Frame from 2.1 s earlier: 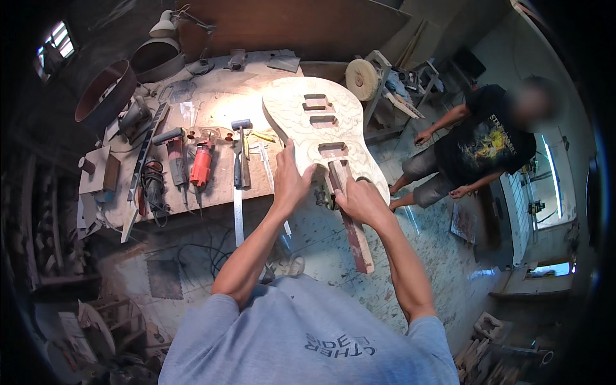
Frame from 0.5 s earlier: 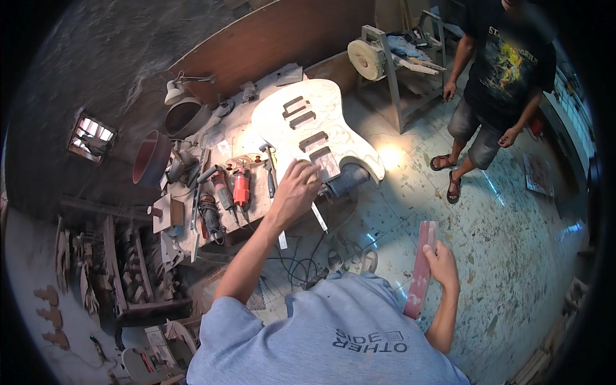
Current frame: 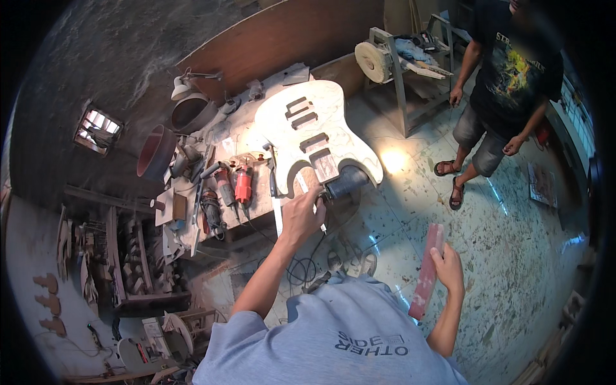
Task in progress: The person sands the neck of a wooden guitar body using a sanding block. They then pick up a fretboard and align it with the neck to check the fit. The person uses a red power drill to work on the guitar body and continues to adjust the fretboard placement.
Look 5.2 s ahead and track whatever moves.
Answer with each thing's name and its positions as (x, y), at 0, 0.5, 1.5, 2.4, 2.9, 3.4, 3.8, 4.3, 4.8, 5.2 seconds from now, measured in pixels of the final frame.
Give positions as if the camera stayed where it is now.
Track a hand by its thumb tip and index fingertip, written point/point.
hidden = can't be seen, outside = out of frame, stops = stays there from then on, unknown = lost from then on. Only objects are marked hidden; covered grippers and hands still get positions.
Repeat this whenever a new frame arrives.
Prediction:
long wooden sanding block with reddish sandpaper: (427, 271) (424, 247) (266, 202) (285, 182) stops
guitar neck with dark inlaid fretboard: (197, 199) (197, 199) (197, 199) (201, 191) (200, 198) (250, 153) (387, 159) (379, 245) (379, 252) (368, 236)
left hand: (318, 204)/(318, 185) (329, 207)/(324, 179) (216, 221)/(219, 224) (208, 215)/(203, 217) (217, 240)/(212, 240) (276, 232)/(262, 219) (342, 229)/(340, 203) (345, 183)/(341, 165) (346, 189)/(339, 171) (311, 163)/(313, 155)
right hand: (433, 249)/(437, 250) (425, 244)/(433, 243) (297, 217)/(281, 209) (309, 204)/(300, 194) (266, 246)/(265, 230) (238, 210)/(258, 160) (375, 179)/(383, 177) (379, 262)/(386, 269) (378, 268)/(381, 272) (369, 242)/(379, 245)

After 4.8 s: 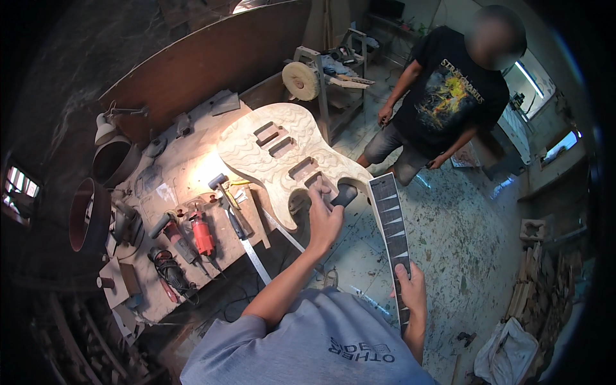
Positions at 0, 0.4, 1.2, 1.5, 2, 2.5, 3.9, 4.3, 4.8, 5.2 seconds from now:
guitar neck with dark inlaid fretboard: (398, 250) (388, 240) (364, 226) (363, 228) (366, 228) (368, 228) (370, 226) (371, 226) (372, 235) (390, 254)
left hand: (339, 208)/(328, 193) (303, 191)/(302, 183) (310, 174)/(310, 169) (309, 173)/(309, 169) (312, 173)/(307, 167) (302, 180)/(299, 173) (277, 218)/(257, 202) (274, 217)/(252, 194) (312, 219)/(313, 180) (312, 215)/(312, 179)
right hand: (398, 264)/(395, 267) (387, 245)/(389, 246) (368, 234)/(372, 236) (365, 235)/(372, 236) (362, 237)/(372, 239) (356, 245)/(366, 242) (352, 242)/(356, 234) (351, 243)/(355, 232) (355, 244)/(359, 234) (397, 294)/(390, 272)

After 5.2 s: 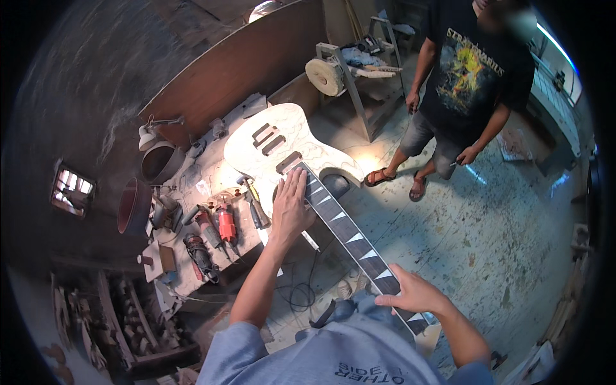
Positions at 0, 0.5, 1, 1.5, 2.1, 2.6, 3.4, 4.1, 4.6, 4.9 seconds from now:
guitar neck with dark inlaid fretboard: (364, 252) (364, 252) (381, 261) (376, 259) (377, 257) (378, 259) (388, 275) stops
left hand: (308, 206)/(304, 171) (299, 211)/(292, 176) (320, 344)/(298, 330) (336, 354)/(313, 346) (347, 347)/(325, 338) (397, 369)/(374, 369) (423, 374)/(409, 372) stops
right hand: (377, 300)/(382, 273) (396, 297)/(384, 281) (393, 284)/(382, 274) (388, 273)/(377, 272) (395, 267)/(383, 272) (400, 275)/(380, 262) (402, 282)/(381, 266) stops

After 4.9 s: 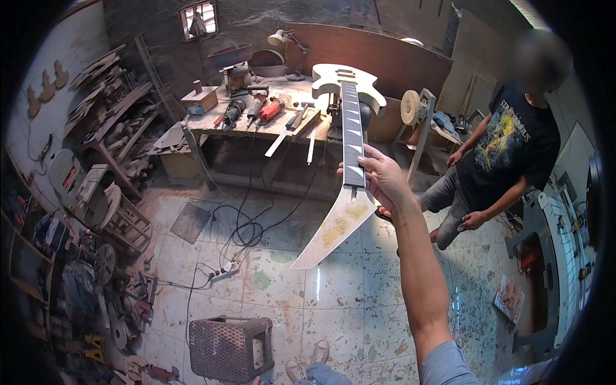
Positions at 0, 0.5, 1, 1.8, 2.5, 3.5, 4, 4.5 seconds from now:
guitar neck with dark inlaid fretboard: (353, 146) (353, 142) (352, 138) (356, 137) (357, 130) (358, 130) (347, 153) (269, 136)
left hand: outside/(260, 376) outside/(258, 376) outside/(259, 374) outside/(255, 371) (266, 380)/(254, 363) (268, 370)/(253, 355) (259, 321)/(248, 309) (283, 182)/(282, 174)
right hand: (361, 160)/(352, 146) (361, 156)/(352, 144) (363, 158)/(354, 145) (361, 157)/(352, 146) (357, 158)/(349, 149) (339, 160)/(339, 160) (336, 203)/(342, 196) (298, 211)/(297, 198)

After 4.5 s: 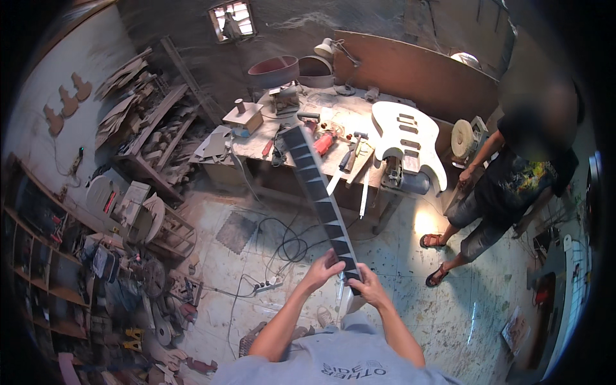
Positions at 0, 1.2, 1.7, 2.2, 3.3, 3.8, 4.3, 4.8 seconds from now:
guitar neck with dark inlaid fretboard: (329, 217) (283, 136) (286, 129) stops
red corded trim router with clear base: (324, 142) (324, 142) (324, 142) (324, 142) (308, 164) (333, 176) (372, 192) (430, 120)
left hand: (339, 261)/(337, 244) (277, 156)/(269, 151) (287, 143)/(277, 136) (322, 140)/(317, 135) (311, 176)/(304, 166) (308, 191)/(322, 164) (359, 193)/(374, 182) (396, 155)/(392, 145)
right hand: (348, 281)/(349, 268) (389, 322)/(389, 321) (365, 313)/(367, 314) (342, 311)/(347, 310) (413, 236)/(413, 237) (375, 204)/(376, 174) (364, 217)/(369, 199) (417, 142)/(426, 123)

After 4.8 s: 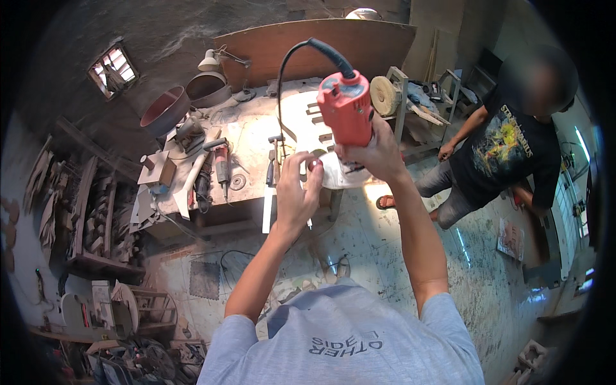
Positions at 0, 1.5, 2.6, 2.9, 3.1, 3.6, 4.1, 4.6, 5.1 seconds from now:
left hand: (321, 170)/(312, 158) (323, 132)/(312, 121) (345, 90)/(339, 88) (344, 91)/(339, 89) (345, 93)/(340, 89) (345, 94)/(340, 89) (346, 92)/(340, 92) (322, 124)/(314, 118) (316, 148)/(312, 137)
right hand: (340, 150)/(345, 120) (333, 131)/(340, 120) stops

